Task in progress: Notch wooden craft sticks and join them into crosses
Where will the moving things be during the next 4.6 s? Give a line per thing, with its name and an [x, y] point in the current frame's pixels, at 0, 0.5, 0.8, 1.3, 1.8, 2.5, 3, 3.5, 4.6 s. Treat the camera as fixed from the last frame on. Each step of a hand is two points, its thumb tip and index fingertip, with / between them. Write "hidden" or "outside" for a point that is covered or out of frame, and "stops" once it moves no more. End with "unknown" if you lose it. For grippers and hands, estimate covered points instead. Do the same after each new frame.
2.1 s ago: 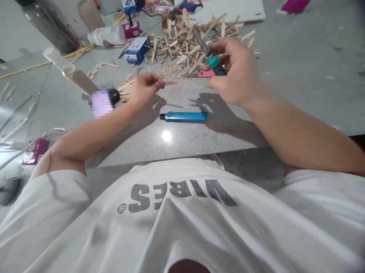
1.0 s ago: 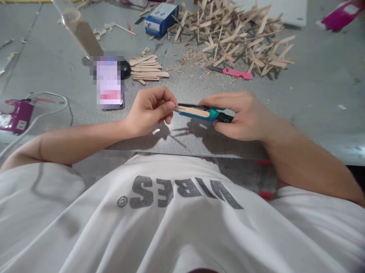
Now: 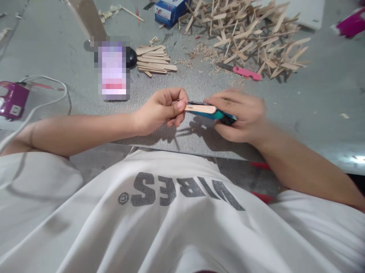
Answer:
slotted wooden craft stick: [200, 108] [200, 113] [198, 110] [203, 110] [211, 120] [216, 131] [218, 125] [215, 118] [208, 129]
pliers with teal and black handles: [214, 113] [216, 117] [216, 116] [221, 114] [222, 111] [222, 116] [233, 111] [226, 108] [225, 116]
left hand: [205, 105]/[178, 109] [203, 106]/[183, 116] [203, 103]/[181, 117] [203, 102]/[184, 121] [208, 124]/[188, 132] [208, 127]/[194, 138] [210, 121]/[203, 137] [205, 116]/[201, 131] [193, 123]/[191, 137]
right hand: [211, 120]/[198, 107] [210, 120]/[204, 100] [208, 121]/[201, 103] [215, 115]/[211, 98] [213, 117]/[208, 105] [213, 124]/[211, 101] [220, 121]/[224, 91] [218, 116]/[214, 96] [213, 129]/[214, 99]

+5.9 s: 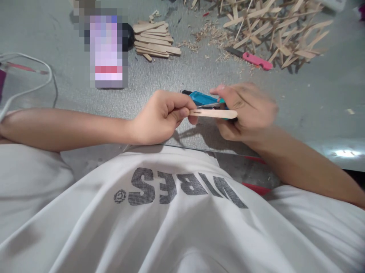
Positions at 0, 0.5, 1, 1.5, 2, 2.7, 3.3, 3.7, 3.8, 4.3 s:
slotted wooden craft stick: [213, 113] [211, 104] [217, 103] [213, 101] [218, 104] [225, 99] [222, 103] [223, 106] [224, 105] [220, 118]
pliers with teal and black handles: [222, 106] [222, 110] [223, 107] [229, 99] [222, 106] [223, 110] [230, 104] [229, 106] stops
left hand: [201, 111]/[188, 127] [200, 107]/[188, 124] [207, 109]/[192, 125] [196, 106]/[189, 121] [217, 109]/[193, 124] [228, 110]/[201, 126] [213, 106]/[199, 123] [222, 110]/[205, 125] [225, 110]/[204, 126] [213, 118]/[202, 130]
right hand: [210, 118]/[213, 84] [211, 114]/[205, 97] [214, 108]/[204, 94] [224, 100]/[214, 76] [208, 114]/[202, 83] [209, 113]/[202, 105] [219, 103]/[207, 90] [215, 106]/[206, 89] [215, 108]/[207, 89] [211, 123]/[213, 84]

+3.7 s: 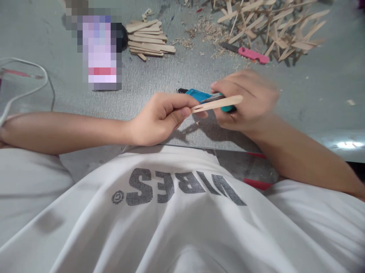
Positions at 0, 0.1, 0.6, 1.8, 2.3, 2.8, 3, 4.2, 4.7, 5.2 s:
slotted wooden craft stick: [216, 104] [217, 103] [214, 116] [224, 120] [218, 117] [212, 111] [209, 110] [211, 101] [212, 102] [207, 106]
pliers with teal and black handles: [225, 103] [225, 104] [223, 105] [222, 109] [222, 106] [220, 103] [220, 103] [222, 98] [222, 99] [216, 104]
left hand: [214, 108]/[200, 123] [216, 109]/[200, 125] [206, 116]/[198, 129] [222, 126]/[203, 142] [223, 120]/[198, 135] [202, 117]/[196, 129] [193, 113]/[193, 125] [191, 106]/[185, 119] [189, 98]/[188, 114] [188, 99]/[184, 111]
right hand: [211, 104]/[202, 87] [211, 106]/[202, 87] [207, 120]/[208, 81] [202, 130]/[201, 89] [204, 123]/[205, 81] [207, 111]/[197, 83] [208, 111]/[201, 83] [212, 101]/[202, 88] [212, 103]/[196, 91] [209, 110]/[193, 97]

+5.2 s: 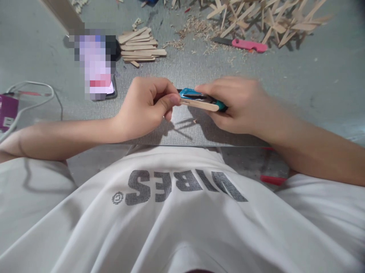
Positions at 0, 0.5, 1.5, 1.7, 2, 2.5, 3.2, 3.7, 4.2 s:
slotted wooden craft stick: [198, 104] [196, 105] [205, 109] [203, 112] [202, 106] [200, 100] [209, 104] [205, 93] [202, 104]
pliers with teal and black handles: [211, 101] [209, 101] [203, 101] [200, 103] [201, 103] [199, 106] [208, 99] [211, 90] [213, 95]
left hand: [179, 99]/[176, 111] [183, 100]/[174, 110] [197, 104]/[178, 117] [183, 111]/[178, 121] [186, 111]/[177, 126] [195, 105]/[177, 125] [206, 109]/[182, 125] [186, 103]/[180, 114] [194, 96]/[172, 109]
right hand: [205, 107]/[187, 96] [201, 105]/[187, 88] [197, 111]/[183, 98] [194, 110]/[188, 105] [194, 109]/[189, 104] [196, 110]/[185, 105] [193, 110]/[189, 96] [209, 105]/[189, 78] [217, 106]/[190, 81]

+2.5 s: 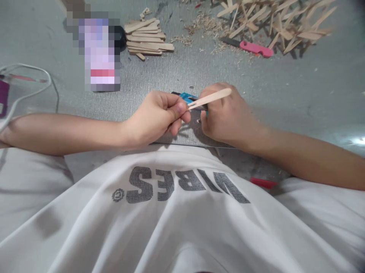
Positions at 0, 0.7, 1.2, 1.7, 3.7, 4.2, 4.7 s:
slotted wooden craft stick: [209, 99] [220, 104] [215, 92] [212, 103] [214, 80] [213, 76] [194, 79]
pliers with teal and black handles: [203, 105] [213, 99] [217, 90] [219, 95] hidden [223, 89] [211, 93]
left hand: [202, 104]/[183, 123] [217, 109]/[189, 123] [193, 101]/[187, 112] [204, 94]/[179, 106] [213, 88]/[181, 97] [212, 100]/[185, 103] [212, 94]/[192, 109]
right hand: [199, 110]/[189, 104] [198, 109]/[194, 95] [214, 106]/[197, 76] [221, 107]/[197, 79] unknown

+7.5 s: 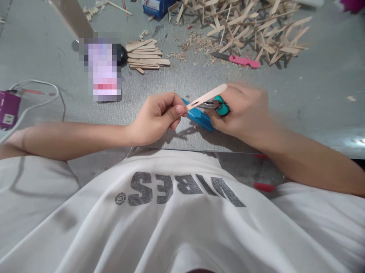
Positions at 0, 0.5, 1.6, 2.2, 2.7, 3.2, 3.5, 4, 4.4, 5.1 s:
slotted wooden craft stick: [206, 97] [205, 103] [198, 113] [203, 83] [206, 105] [203, 118] [202, 125] [201, 120] [198, 117] [197, 115]
pliers with teal and black handles: [217, 105] [212, 103] [213, 111] [225, 92] [215, 102] [210, 111] [208, 114] [206, 111] [203, 108] [202, 104]
left hand: [208, 104]/[178, 117] [187, 101]/[172, 110] [182, 105]/[167, 109] [194, 111]/[181, 120] [187, 107]/[179, 116] [188, 112]/[176, 119] [185, 114]/[177, 122] [183, 115]/[173, 120] [180, 113]/[170, 117] [188, 107]/[174, 113]
right hand: [203, 108]/[210, 107] [201, 109]/[198, 106] [212, 120]/[219, 120] [217, 103]/[219, 101] [210, 110]/[207, 108] [205, 117]/[199, 116] [202, 121]/[193, 117] [201, 119]/[191, 116] [201, 115]/[189, 110] [195, 110]/[183, 102]

